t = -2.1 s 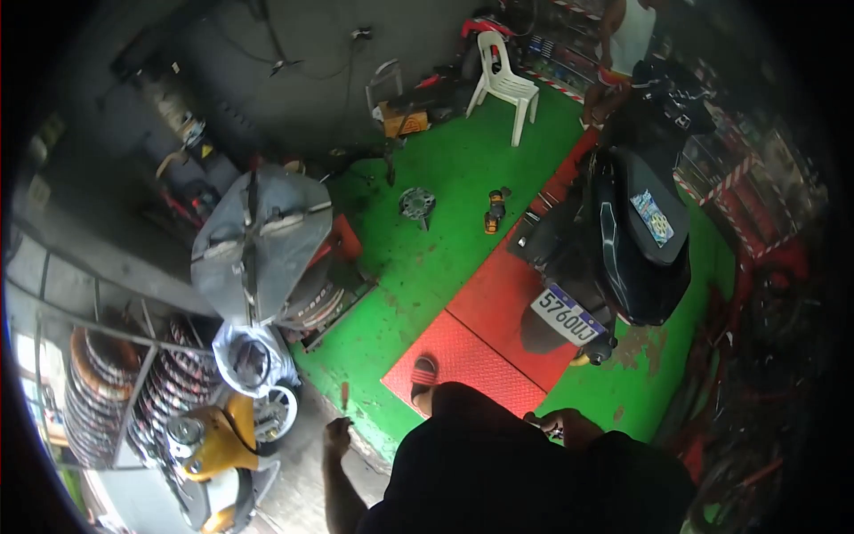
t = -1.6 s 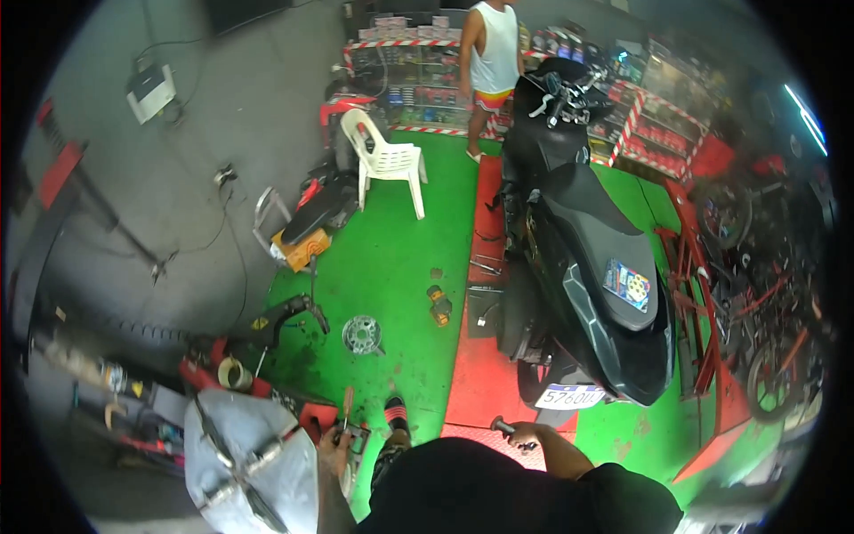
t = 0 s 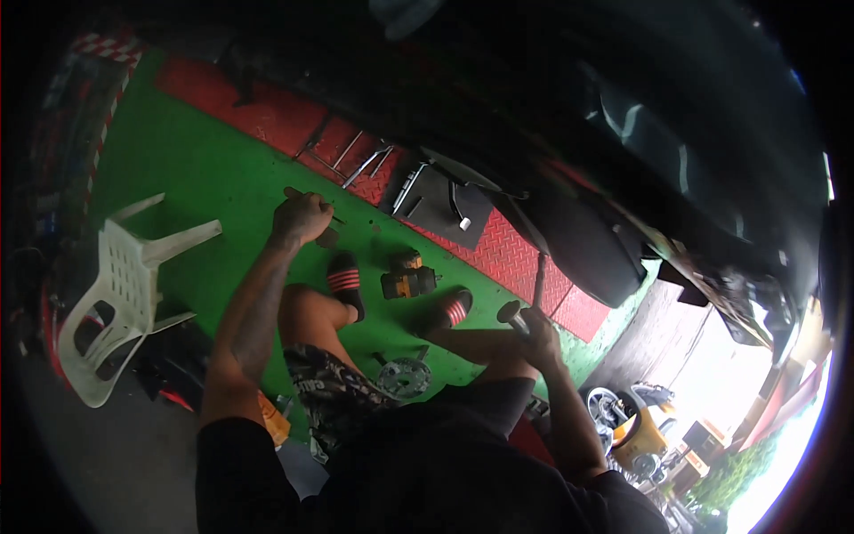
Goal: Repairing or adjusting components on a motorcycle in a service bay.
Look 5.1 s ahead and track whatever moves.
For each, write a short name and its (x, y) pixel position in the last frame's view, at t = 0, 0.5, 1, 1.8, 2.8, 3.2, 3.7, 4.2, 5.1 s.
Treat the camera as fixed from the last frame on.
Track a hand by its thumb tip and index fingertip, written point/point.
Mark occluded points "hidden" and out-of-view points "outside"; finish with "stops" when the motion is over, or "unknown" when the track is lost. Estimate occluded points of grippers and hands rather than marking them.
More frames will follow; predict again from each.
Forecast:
screwdriver with translucent orange handle: (322, 231) (372, 245) (437, 264) (484, 245) (502, 263) (501, 276) stops
ball-peen hammer with black handle: (538, 290) (553, 263) (545, 268) (546, 278) stops
silver cylindrical manual impact driver: (516, 320) (521, 262) (510, 274) (515, 300) stops
long black driver bit: hidden hidden (475, 250) hidden (471, 264) (477, 271) (487, 281) (499, 295) hidden
left hand: (326, 203)/(317, 207) (378, 239)/(372, 242) (469, 260)/(448, 259) (499, 228)/(489, 226) (469, 264)/(470, 257) (502, 284)/(501, 280) (500, 292)/(509, 273) (501, 290)/(511, 271) (508, 291)/(516, 272)
right hand: (520, 336)/(519, 316) (537, 274)/(536, 260) (506, 270)/(516, 255) (519, 281)/(535, 275) (487, 284)/(490, 274) (497, 307)/(498, 304) (522, 270)/(513, 255) (525, 266)/(513, 259) (527, 263)/(518, 260)

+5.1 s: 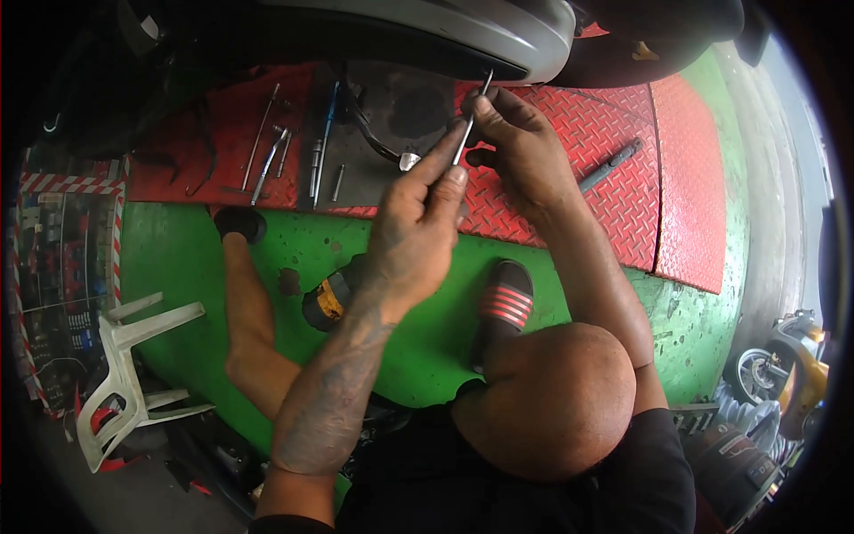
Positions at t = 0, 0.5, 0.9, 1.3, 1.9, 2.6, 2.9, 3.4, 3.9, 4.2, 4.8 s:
screwdriver with translucent orange handle: (462, 150) (481, 152) (484, 149) (470, 145) (483, 147) (490, 152) (481, 150) stops
left hand: (464, 168)/(464, 124) (482, 167)/(482, 127) (486, 169)/(487, 129) (476, 164)/(470, 124) (473, 159)/(479, 123) (492, 170)/(480, 124) (487, 170)/(487, 126) (483, 172)/(478, 125) (482, 177)/(482, 133) (489, 174)/(484, 126) (482, 175)/(483, 136)
right hand: (477, 96)/(462, 106) (492, 97)/(474, 103) (494, 98)/(476, 102) (487, 97)/(468, 106) (493, 91)/(471, 99) (496, 103)/(480, 109) (494, 95)/(475, 104) (490, 99)/(473, 108) (488, 93)/(471, 107) (491, 97)/(474, 109) (491, 100)/(475, 109)

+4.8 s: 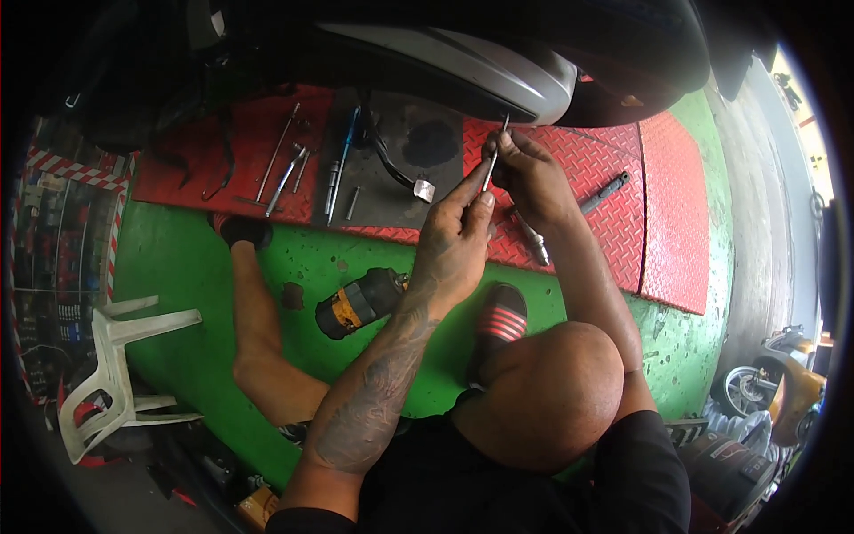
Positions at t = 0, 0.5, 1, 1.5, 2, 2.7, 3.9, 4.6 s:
screwdriver with translucent orange handle: (488, 179) (495, 181) (505, 184) (499, 184) (502, 184) (494, 183) (486, 174) (485, 174)
left hand: (495, 200)/(495, 167) (494, 198)/(492, 165) (499, 194)/(493, 160) (503, 195)/(498, 158) (509, 196)/(501, 159) (491, 194)/(490, 162) (492, 187)/(482, 173) (292, 284)/(290, 274)
right hand: (503, 138)/(489, 145) (500, 134)/(487, 142) (502, 131)/(484, 139) (502, 132)/(485, 141) (503, 134)/(485, 143) (501, 133)/(485, 139) (558, 269)/(561, 261) (484, 240)/(466, 231)

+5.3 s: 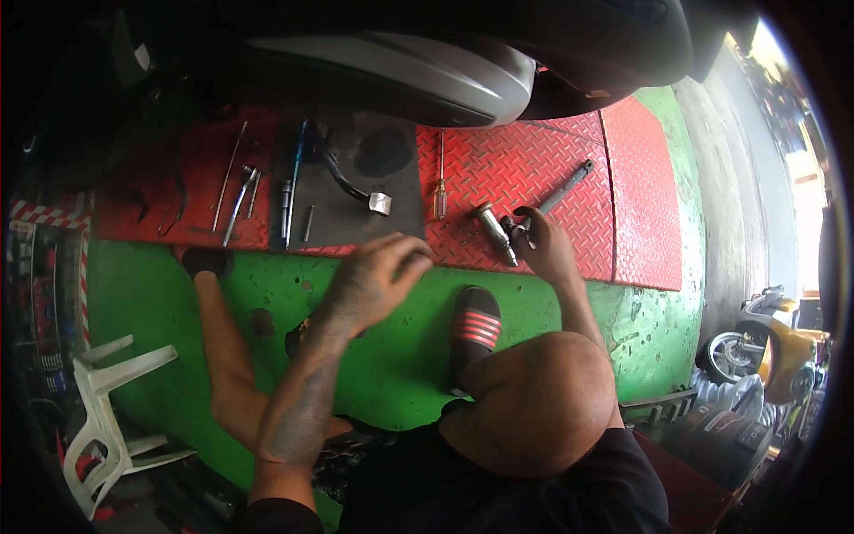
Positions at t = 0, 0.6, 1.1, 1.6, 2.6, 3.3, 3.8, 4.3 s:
ball-peen hammer with black handle: (550, 203) (580, 209) (498, 428) (229, 309) (354, 256) (383, 239) (387, 229) (390, 229)
left hand: (425, 263)/(421, 253) (413, 379)/(416, 363) (465, 355)/(465, 295) (251, 311)/(245, 287) (370, 305)/(349, 267) (410, 309)/(386, 265) (395, 269)/(395, 266) (398, 264)/(399, 261)
right hand: (525, 233)/(520, 215) (557, 233)/(551, 219) (496, 340)/(442, 293) (466, 198)/(464, 167) (464, 174)/(453, 156) (463, 169)/(460, 161) (461, 163)/(464, 159) (469, 170)/(460, 155)

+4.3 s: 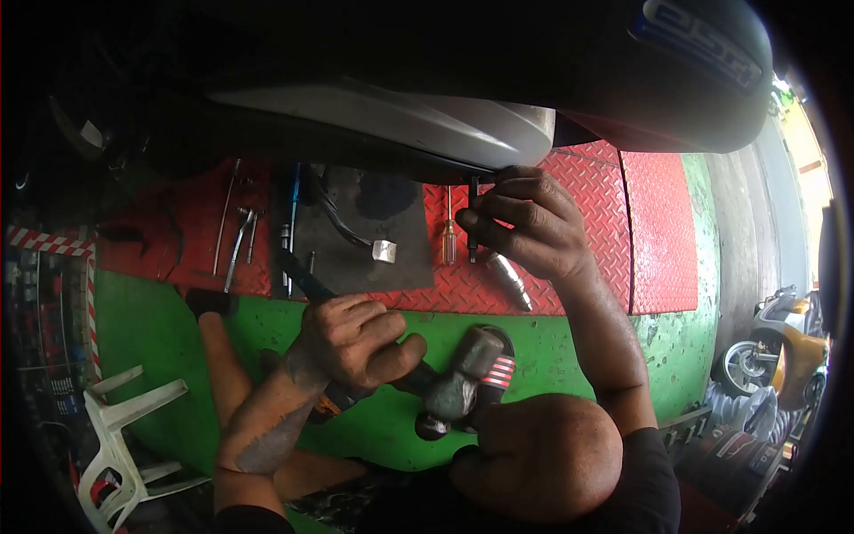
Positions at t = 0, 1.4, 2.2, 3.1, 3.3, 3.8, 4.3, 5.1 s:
ball-peen hammer with black handle: (390, 363) (395, 352) (401, 381) (394, 376) (395, 350) (407, 373) (395, 373) (398, 342)
left hand: (405, 339)/(405, 339) (404, 328)/(393, 332) (415, 360)/(403, 366) (417, 348)/(393, 351) (394, 320)/(384, 335) (408, 352)/(394, 364) (421, 375)/(380, 353) (403, 328)/(378, 328)

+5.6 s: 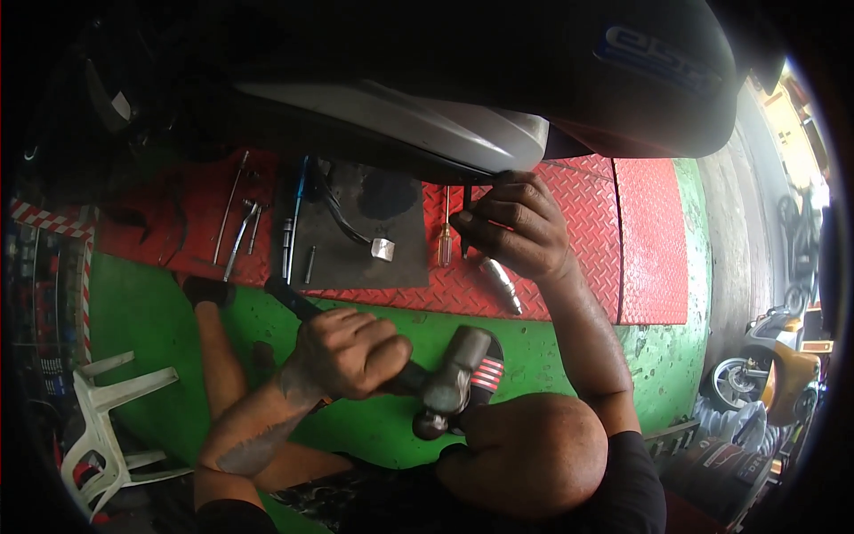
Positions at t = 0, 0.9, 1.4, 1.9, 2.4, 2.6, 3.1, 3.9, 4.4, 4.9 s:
ball-peen hammer with black handle: (388, 366) (377, 399) (395, 334) (389, 361) (377, 359) (377, 384) (394, 327) (368, 370) (389, 318) (370, 355)
left hand: (403, 352)/(383, 349) (393, 380)/(378, 374) (413, 340)/(376, 325) (430, 376)/(386, 340) (415, 375)/(373, 343) (413, 386)/(385, 361) (413, 329)/(378, 320) (404, 385)/(369, 347) (433, 358)/(381, 326) (410, 372)/(370, 338)
right hand: (472, 233)/(464, 218) (463, 216)/(464, 211) (465, 216)/(468, 211) (468, 223)/(470, 216) (471, 230)/(462, 211) (471, 229)/(462, 208) (464, 219)/(463, 208) (467, 218)/(465, 207) (464, 219)/(467, 210) (474, 227)/(467, 211)

